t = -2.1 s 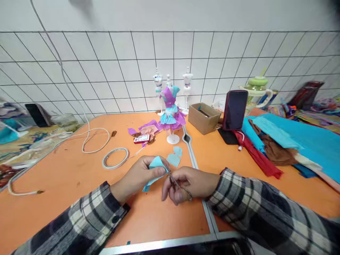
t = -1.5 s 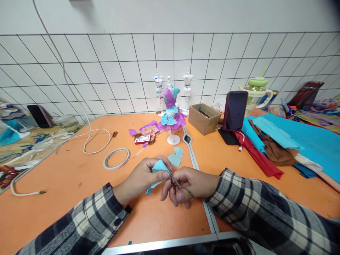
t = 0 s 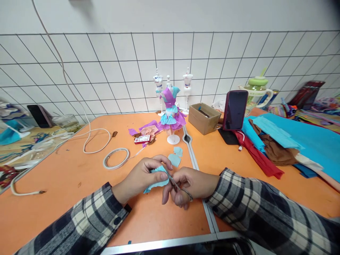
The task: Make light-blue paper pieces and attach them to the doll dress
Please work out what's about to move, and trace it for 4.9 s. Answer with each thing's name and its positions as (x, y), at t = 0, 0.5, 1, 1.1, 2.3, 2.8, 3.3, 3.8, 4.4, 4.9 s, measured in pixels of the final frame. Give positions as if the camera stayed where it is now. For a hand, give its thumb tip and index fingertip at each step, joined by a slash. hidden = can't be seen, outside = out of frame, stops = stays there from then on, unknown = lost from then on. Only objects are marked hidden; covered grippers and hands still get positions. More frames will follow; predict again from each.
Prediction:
small metal scissors: (175, 184) (176, 185) (176, 184) (176, 184) (179, 162) (180, 160) (184, 151) (180, 159) (183, 154) (176, 173)
large light-blue paper piece: (158, 177) (158, 177) (158, 180) (158, 180) (154, 171) (155, 171) (154, 170) (159, 169) (164, 168) (153, 160)
left hand: (169, 177)/(169, 181) (167, 174)/(174, 172) (168, 173)/(167, 179) (168, 172)/(167, 179) (164, 157)/(168, 164) (167, 158)/(172, 161) (163, 154)/(166, 153) (166, 156)/(163, 147) (172, 169)/(167, 171) (160, 154)/(161, 155)
right hand: (175, 206)/(164, 205) (173, 203)/(165, 202) (174, 205)/(162, 202) (173, 203)/(164, 202) (169, 168)/(169, 163) (169, 163)/(174, 163) (178, 159)/(177, 152) (170, 164)/(171, 162) (173, 160)/(174, 157) (169, 179)/(171, 190)

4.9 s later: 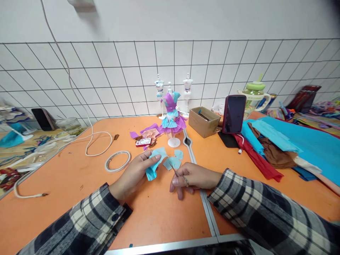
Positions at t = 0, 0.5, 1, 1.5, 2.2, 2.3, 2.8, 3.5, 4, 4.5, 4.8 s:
small metal scissors: (178, 175) (178, 178) (177, 180) (178, 186) (177, 184) (178, 183) (177, 185) (178, 184) (178, 185) (180, 189) (180, 189)
large light-blue paper piece: (155, 162) (158, 169) (157, 168) (157, 175) (156, 176) (157, 176) (157, 178) (159, 179) (158, 181) (155, 190) (155, 190)
left hand: (162, 156)/(163, 158) (168, 163)/(164, 160) (167, 170)/(163, 142) (168, 173)/(160, 173) (167, 172)/(165, 175) (168, 174)/(168, 171) (170, 177)/(161, 180) (169, 176)/(169, 180) (169, 178)/(168, 182) (171, 186)/(169, 189) (172, 186)/(170, 189)
right hand: (171, 181)/(173, 192) (171, 187)/(169, 196) (172, 197)/(170, 198) (177, 206)/(171, 207) (179, 198)/(166, 207) (178, 197)/(165, 204) (179, 204)/(166, 208) (178, 204)/(165, 204) (176, 204)/(171, 206) (179, 206)/(171, 210) (179, 205)/(172, 210)

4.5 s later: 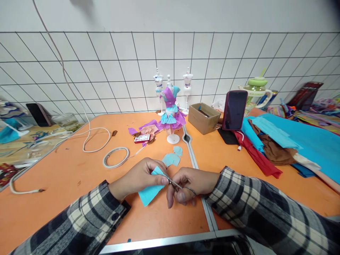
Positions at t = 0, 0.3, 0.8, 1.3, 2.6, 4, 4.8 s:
large light-blue paper piece: (152, 187) (153, 187) (161, 172) (159, 182) (159, 182) (156, 184) (155, 186)
left hand: (169, 183)/(167, 185) (170, 183)/(167, 185) (165, 169)/(167, 172) (168, 176)/(168, 178) (171, 178)/(170, 180) (170, 181)/(165, 186) (168, 180)/(165, 185)
right hand: (176, 203)/(169, 207) (176, 202)/(170, 206) (173, 199)/(169, 200) (175, 199)/(168, 203) (170, 196)/(170, 198) (174, 184)/(165, 202) (176, 186)/(166, 200)

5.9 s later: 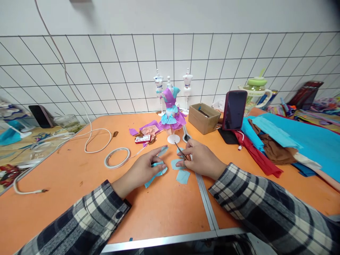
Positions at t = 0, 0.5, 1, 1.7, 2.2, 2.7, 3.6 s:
small metal scissors: (183, 154) (185, 156) (181, 160) (179, 158) (178, 159) (176, 158) (174, 161)
large light-blue paper piece: (156, 174) hidden hidden hidden hidden hidden (128, 141)
small light-blue paper piece: (175, 164) (170, 161) (178, 155) stops
small light-blue paper piece: (183, 176) (183, 176) (183, 176) (176, 164) (174, 163) (172, 159) (168, 158)
left hand: (168, 166)/(169, 152) (171, 176)/(176, 170) (170, 174)/(172, 164) (167, 165)/(171, 163) (171, 169)/(177, 168) (168, 163)/(168, 163) (128, 143)/(126, 128)
right hand: (177, 165)/(179, 157) (180, 169)/(186, 158) (177, 175)/(187, 163) (178, 175)/(187, 163) (177, 176)/(182, 163) (177, 171)/(181, 163) (183, 146)/(178, 141)

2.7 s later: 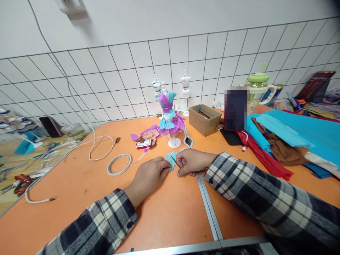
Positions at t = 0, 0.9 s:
left hand: (169, 169)/(169, 168) (127, 150)/(126, 135)
right hand: (177, 177)/(181, 168) (182, 151)/(178, 146)

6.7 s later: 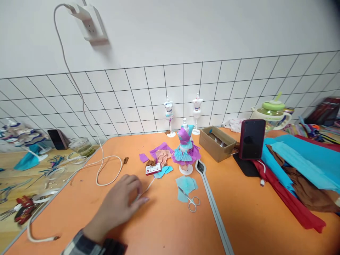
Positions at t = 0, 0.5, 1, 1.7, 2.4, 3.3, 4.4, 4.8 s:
small light-blue paper piece: (183, 196) (183, 196) (183, 196) hidden hidden (180, 183) (182, 181) (183, 180)
thin white tape roll: hidden (122, 189) (123, 201) (164, 199) (161, 199) (134, 186) (125, 169) (125, 169)
left hand: (150, 200)/(145, 199) (130, 198)/(128, 205) (133, 210)/(132, 210) (162, 202)/(165, 213) (170, 201)/(166, 214) (141, 193)/(142, 191) (175, 177)/(175, 195) (173, 178)/(175, 199)

